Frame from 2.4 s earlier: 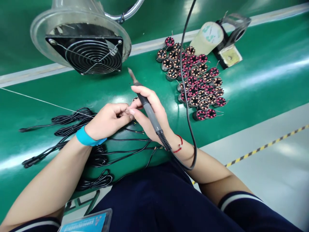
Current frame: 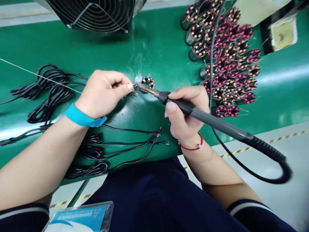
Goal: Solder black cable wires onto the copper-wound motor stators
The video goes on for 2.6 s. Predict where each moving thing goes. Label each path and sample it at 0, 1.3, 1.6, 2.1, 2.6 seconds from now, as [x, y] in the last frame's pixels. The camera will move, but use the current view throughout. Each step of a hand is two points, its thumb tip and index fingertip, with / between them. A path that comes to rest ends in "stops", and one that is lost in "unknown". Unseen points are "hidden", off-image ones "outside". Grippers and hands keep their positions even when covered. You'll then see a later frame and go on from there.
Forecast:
soldering iron: [198, 114] [157, 88] [150, 96] [158, 94] [161, 90]
copper-wound motor stator: [147, 84] [143, 85] [141, 85] [143, 89] [146, 85]
bundled black cable: [41, 82] [35, 83] [31, 85] [32, 86] [30, 85]
thin silver solder wire: [43, 77] [22, 71] [16, 69] [14, 48] [11, 54]
right hand: [170, 104]/[168, 98] [149, 83]/[140, 58] [140, 92]/[132, 68] [140, 88]/[140, 59] [149, 91]/[150, 59]

